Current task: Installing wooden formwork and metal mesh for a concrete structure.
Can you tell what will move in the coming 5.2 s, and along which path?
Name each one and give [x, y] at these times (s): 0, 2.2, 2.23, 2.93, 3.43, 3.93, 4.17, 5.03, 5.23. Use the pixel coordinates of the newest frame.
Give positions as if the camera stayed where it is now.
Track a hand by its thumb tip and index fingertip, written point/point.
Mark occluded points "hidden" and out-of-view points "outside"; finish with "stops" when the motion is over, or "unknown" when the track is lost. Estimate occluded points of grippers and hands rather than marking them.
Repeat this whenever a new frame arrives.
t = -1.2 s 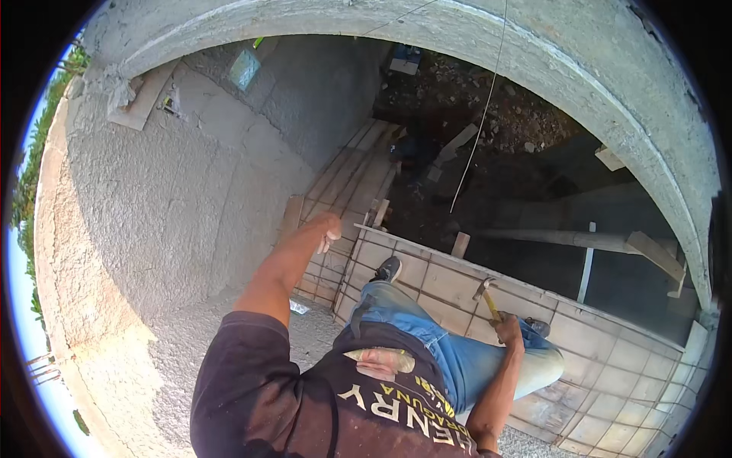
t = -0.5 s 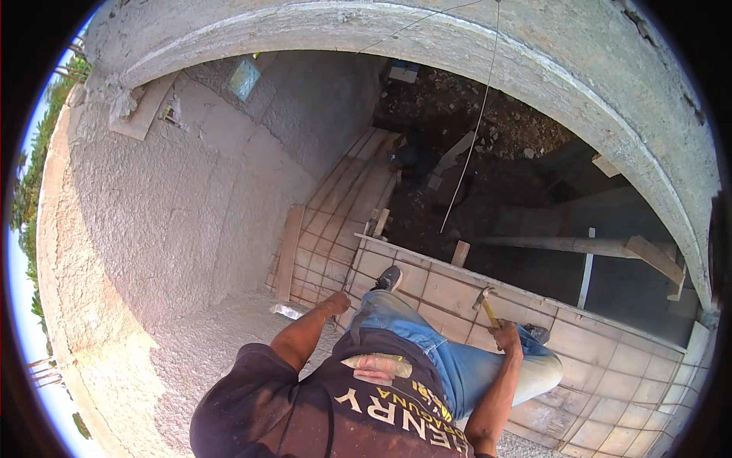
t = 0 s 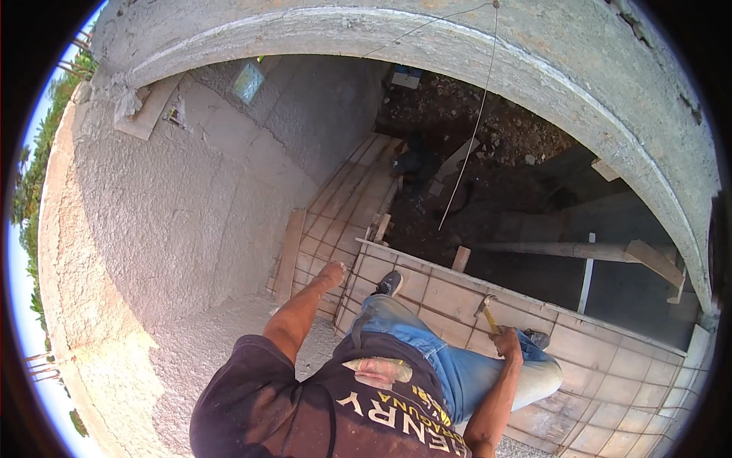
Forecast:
left hand: [341, 274]/[342, 272] [321, 242]/[320, 239] [320, 240]/[319, 237] [333, 265]/[331, 265] [340, 273]/[337, 273] [342, 281]/[340, 280] [342, 280]/[340, 279] [346, 285]/[342, 283] [346, 286]/[341, 283]

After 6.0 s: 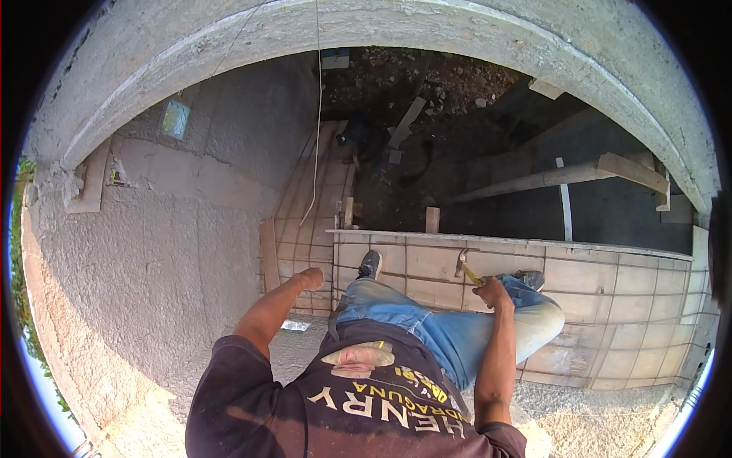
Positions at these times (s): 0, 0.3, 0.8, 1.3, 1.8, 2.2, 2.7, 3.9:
left hand: [321, 283]/[317, 283] [322, 287]/[317, 287] [324, 291]/[320, 292] [327, 285]/[323, 287] [334, 286]/[331, 287] [329, 283]/[325, 284] [325, 232]/[324, 224] [328, 284]/[326, 285]
right hand: [475, 291]/[484, 281] [474, 293]/[483, 285] [475, 297]/[481, 289] [478, 296]/[484, 293] [476, 298]/[486, 297] [476, 296]/[483, 290] [486, 302]/[492, 302] [477, 296]/[486, 292]

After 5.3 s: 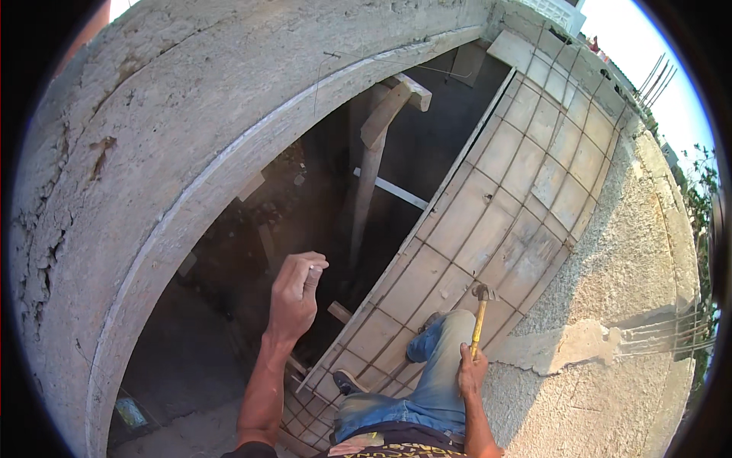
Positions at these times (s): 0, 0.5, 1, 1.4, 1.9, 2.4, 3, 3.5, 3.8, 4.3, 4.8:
claw hammer with yellow handle: [479, 321] [463, 289] [473, 297] [516, 316] [511, 293] [522, 205] [515, 205] [521, 203] [533, 194] [511, 127] [455, 145]
right hand: [465, 346]/[464, 357] [457, 306]/[461, 320] [474, 316]/[479, 329] [508, 329]/[512, 338] [508, 304]/[513, 315] [529, 223]/[538, 234] [523, 218]/[531, 228] [532, 215]/[538, 226] [544, 206]/[551, 218] [530, 139]/[546, 146] [469, 139]/[470, 137]

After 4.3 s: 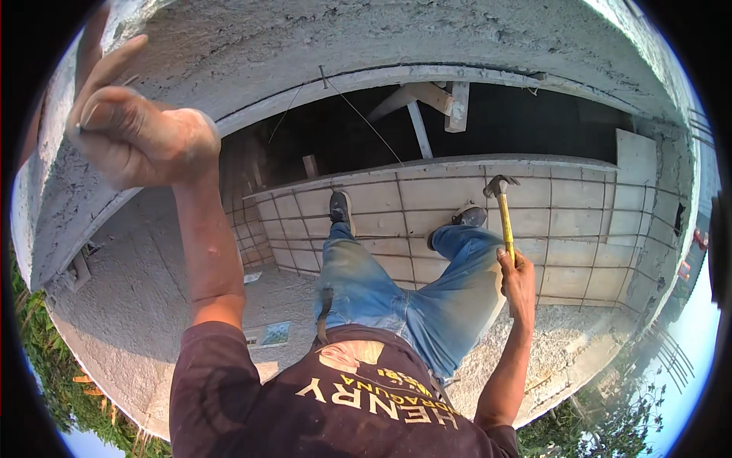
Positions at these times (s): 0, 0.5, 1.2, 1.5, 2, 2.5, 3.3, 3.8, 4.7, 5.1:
claw hammer with yellow handle: [506, 223] [475, 163] [438, 140] [463, 134] [447, 137] [445, 129] [447, 135] [452, 131] [447, 133] [446, 118]
left hand: [101, 103]/[121, 71] [357, 214]/[358, 214] [380, 165]/[379, 164] [423, 142]/[423, 141] [411, 156]/[412, 156] [410, 157]/[412, 157] [419, 152]/[416, 153] [425, 149]/[420, 147] [458, 168]/[458, 162] [459, 169]/[458, 166]
right hand: [500, 251]/[504, 268] [488, 175]/[495, 172] [448, 147]/[453, 145] [470, 141]/[473, 137] [454, 144]/[458, 145] [452, 138]/[454, 135] [455, 141]/[460, 141] [460, 135]/[462, 137] [457, 136]/[460, 138] [453, 126]/[455, 128]

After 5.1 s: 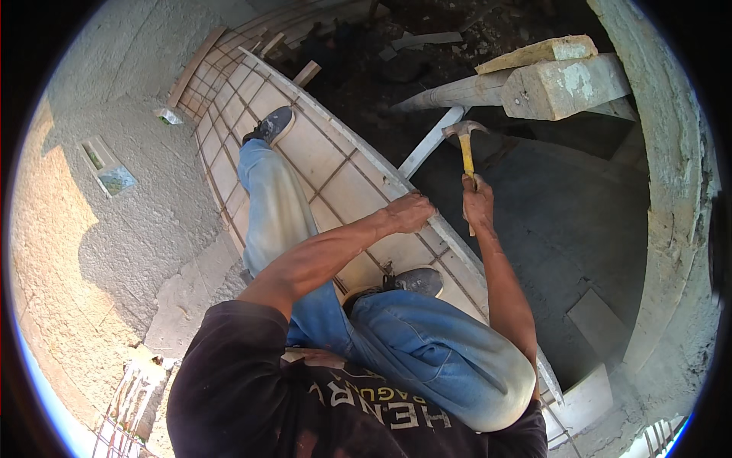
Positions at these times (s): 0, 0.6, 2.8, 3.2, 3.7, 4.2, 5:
claw hammer with yellow handle: [468, 163] [441, 182] [437, 179] [433, 186] [458, 181] [486, 160] [455, 169]
right hand: [466, 176]/[464, 182] [451, 195]/[459, 198] [458, 188]/[466, 195] [454, 194]/[461, 205] [466, 190]/[469, 203] [492, 173]/[490, 189] [474, 179]/[477, 195]

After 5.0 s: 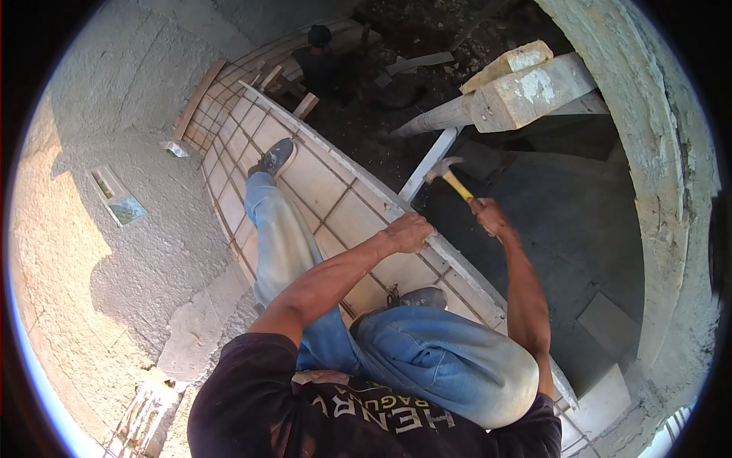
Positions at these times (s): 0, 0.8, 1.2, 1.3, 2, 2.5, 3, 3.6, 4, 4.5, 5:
claw hammer with yellow handle: [460, 188] [460, 200] [551, 228] [552, 245] outside outside outside [431, 445] [441, 442] [444, 454] [444, 453]
right hand: [478, 196]/[482, 212] [471, 210]/[478, 222] [543, 242]/[540, 252] [546, 264]/[542, 275] outside outside outside [414, 432]/[401, 423] [424, 423]/[405, 418] [435, 433]/[415, 431] [430, 435]/[414, 434]

